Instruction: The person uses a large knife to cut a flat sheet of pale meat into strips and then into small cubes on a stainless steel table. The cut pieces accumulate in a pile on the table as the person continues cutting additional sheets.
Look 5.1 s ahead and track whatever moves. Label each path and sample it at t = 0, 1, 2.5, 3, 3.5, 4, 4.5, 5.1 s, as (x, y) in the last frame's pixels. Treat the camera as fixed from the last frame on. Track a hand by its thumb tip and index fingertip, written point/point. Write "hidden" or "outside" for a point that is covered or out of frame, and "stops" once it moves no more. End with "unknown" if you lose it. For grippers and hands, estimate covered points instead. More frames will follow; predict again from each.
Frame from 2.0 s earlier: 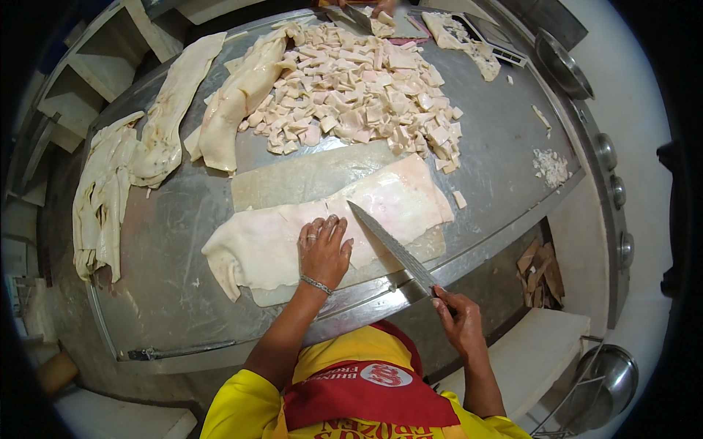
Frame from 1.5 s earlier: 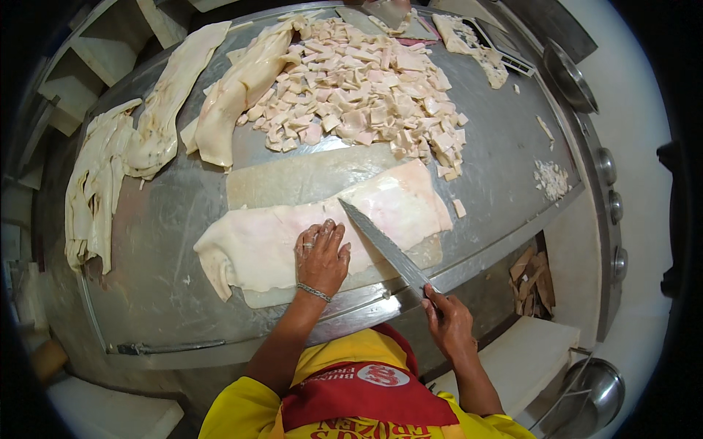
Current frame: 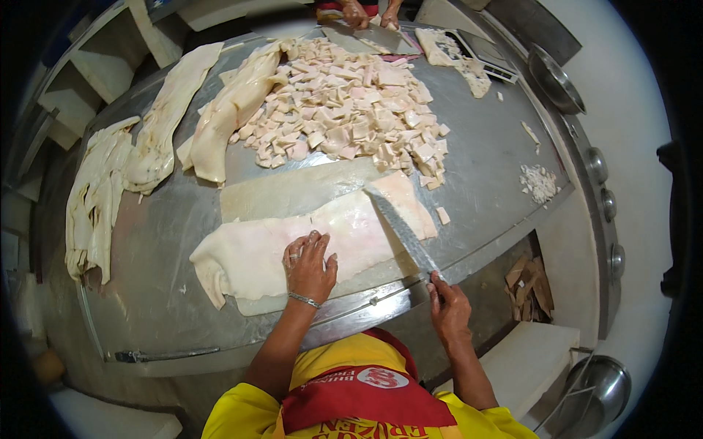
large kitchen knife: (410, 241) (520, 261) (552, 193) (552, 199) (555, 205) (557, 210) (541, 207) (529, 217)
flat sheet of pale pork skin: (312, 239) (327, 235) stops
left hand: (331, 257)/(325, 236) (470, 205)/(462, 190) (533, 203)/(544, 184) (522, 198)/(535, 179) (522, 194)/(532, 174) (519, 199)/(517, 182) (497, 187)/(491, 176) (344, 239)/(317, 245)
right hand: (429, 289)/(432, 274) (523, 287)/(530, 275) (558, 213)/(559, 204) (559, 219)/(562, 210) (565, 227)/(567, 220) (564, 237)/(564, 233) (553, 235)/(552, 230) (542, 244)/(537, 237)

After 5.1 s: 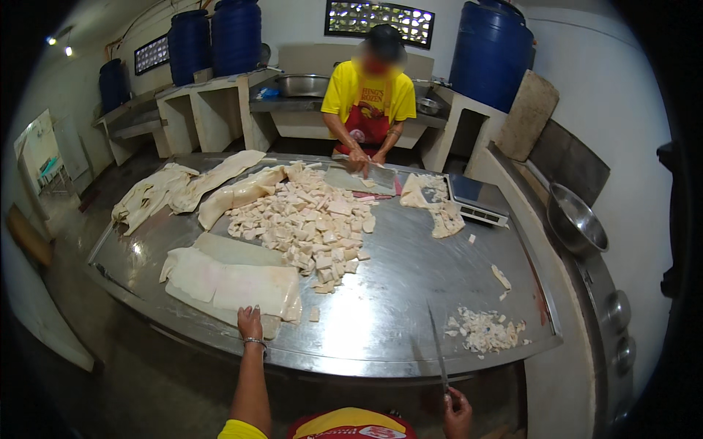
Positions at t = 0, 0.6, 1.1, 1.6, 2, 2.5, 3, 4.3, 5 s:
large kitchen knife: (442, 362) (381, 319) (348, 311) (330, 313) (341, 333) (355, 332) (357, 319) (309, 333) (252, 314)
flat sheet of pale pork skin: (231, 284) (232, 286) (230, 288) (217, 277) (230, 286) (210, 251) (192, 226) (200, 271) (194, 263)
left hand: (260, 309)/(245, 306) (232, 299)/(207, 302) (229, 295)/(225, 292) (210, 278)/(210, 256) (243, 297)/(249, 286) (212, 243)/(218, 247) (136, 206)/(145, 203) (258, 260)/(257, 260) (226, 307)/(229, 295)
right hand: (449, 397)/(450, 389) (398, 350)/(400, 345) (366, 337)/(370, 334) (329, 345)/(338, 343) (327, 371)/(337, 368) (343, 367)/(351, 364) (351, 354)/(357, 350) (299, 369)/(309, 365) (256, 347)/(265, 342)

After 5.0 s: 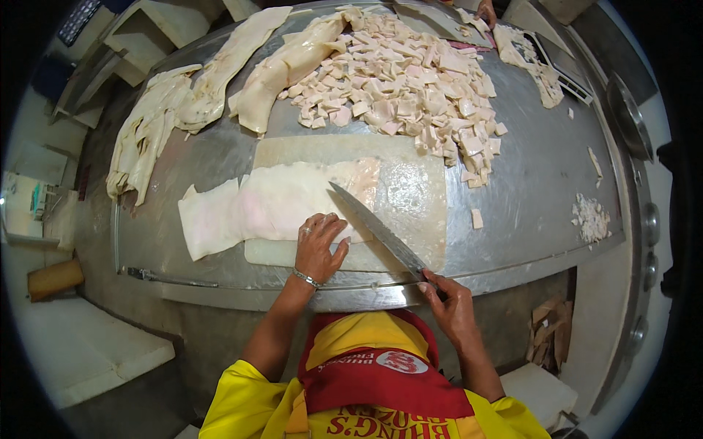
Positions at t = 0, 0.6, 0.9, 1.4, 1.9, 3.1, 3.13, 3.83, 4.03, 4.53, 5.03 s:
large kitchen knife: (393, 241) (371, 248) (368, 240) (375, 242) (412, 231) (398, 202) (409, 194) (419, 221) (415, 212) (397, 198) (419, 209)
left hand: (343, 240)/(342, 222) (340, 231)/(336, 212) (341, 232)/(337, 214) (342, 232)/(338, 215) (336, 228)/(330, 206) (329, 218)/(323, 198) (329, 216)/(323, 196) (380, 226)/(378, 201) (375, 228)/(374, 205) (374, 228)/(371, 206) (367, 229)/(363, 210)
right hand: (422, 288)/(426, 274) (385, 302)/(393, 286) (380, 295)/(390, 277) (386, 294)/(394, 278) (425, 293)/(430, 281) (410, 251)/(414, 236) (420, 247)/(425, 233) (448, 264)/(450, 251) (447, 255)/(448, 241) (427, 235)/(429, 219) (449, 246)/(451, 231)

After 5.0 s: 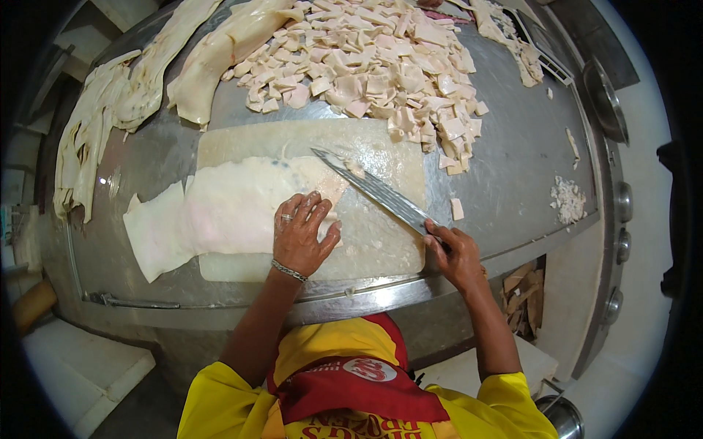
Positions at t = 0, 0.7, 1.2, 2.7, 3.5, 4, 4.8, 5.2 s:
large kitchen knife: (391, 199) (376, 211) (353, 203) (403, 184) (326, 198) (408, 201) (565, 237) (569, 246)
flat sheet of pale pork skin: (235, 210) (219, 218) (217, 216) (214, 214) (216, 211) (211, 210) (315, 206) (315, 206)
left hand: (334, 227)/(327, 205) (326, 229)/(302, 196) (331, 231)/(310, 199) (330, 230)/(307, 201) (327, 230)/(309, 204) (288, 173)/(275, 144) (490, 216)/(505, 191) (558, 232)/(568, 219)
right hand: (427, 240)/(428, 223) (418, 251)/(420, 236) (392, 247)/(393, 230) (431, 230)/(434, 220) (364, 243)/(368, 228) (437, 270)/(444, 255) (558, 263)/(558, 261) (563, 276)/(569, 270)

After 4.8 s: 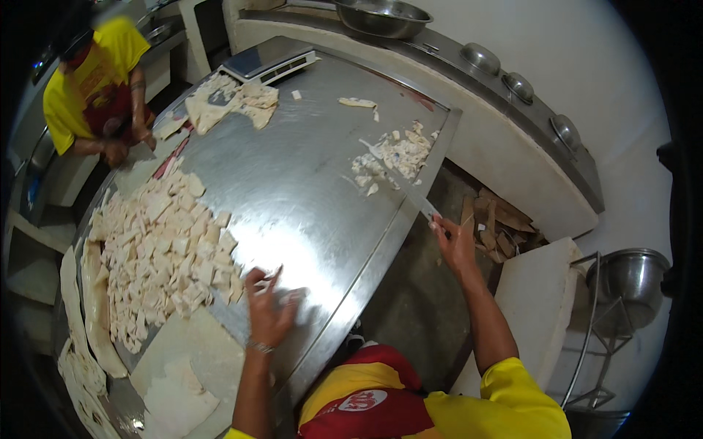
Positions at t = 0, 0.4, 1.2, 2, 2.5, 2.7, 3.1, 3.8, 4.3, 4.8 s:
large kitchen knife: (415, 196) (428, 198) (442, 226) (342, 301) (314, 325) (280, 354) (260, 413) (247, 404) (241, 400) (266, 398)
flat sheet of pale pork skin: (178, 403) (178, 403) (178, 403) (170, 414) (164, 424) (168, 415) (164, 420) stops
left hand: (292, 296)/(280, 268) (405, 201)/(404, 176) (310, 260)/(297, 242) (197, 369)/(189, 364) (204, 374)/(186, 363) (208, 413)/(198, 406) (223, 410)/(214, 403) (218, 409)/(215, 400) (218, 408)/(214, 399) (224, 409)/(216, 398)
right hand: (432, 227)/(435, 220) (451, 228)/(454, 214) (464, 271)/(462, 263) (393, 334)/(389, 322) (366, 360)/(362, 347) (336, 381)/(331, 368) (305, 436)/(301, 424) (283, 433)/(278, 424) (276, 431)/(274, 420) (301, 430)/(300, 420)

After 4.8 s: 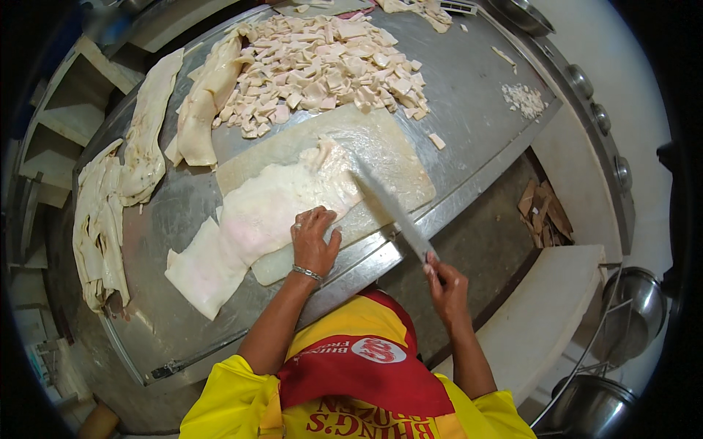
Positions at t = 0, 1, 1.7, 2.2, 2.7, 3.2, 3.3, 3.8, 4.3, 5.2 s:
large kitchen knife: (403, 222) (379, 223) (396, 188) (380, 219) (404, 208) (375, 231) (373, 231) (362, 216) (350, 186) (374, 174)
left hand: (335, 232)/(334, 216) (340, 239)/(334, 221) (341, 238)/(335, 222) (341, 241)/(334, 220) (325, 182)/(310, 159) (320, 186)/(306, 165) (327, 198)/(326, 181) (329, 199)/(328, 189) stops
right hand: (425, 268)/(430, 255) (419, 264)/(421, 251) (412, 227)/(415, 213) (416, 254)/(417, 241) (433, 264)/(434, 254) (399, 280)/(402, 269) (397, 280)/(400, 269) (385, 263)/(390, 252) (370, 221)/(374, 209) (391, 208)/(395, 202)

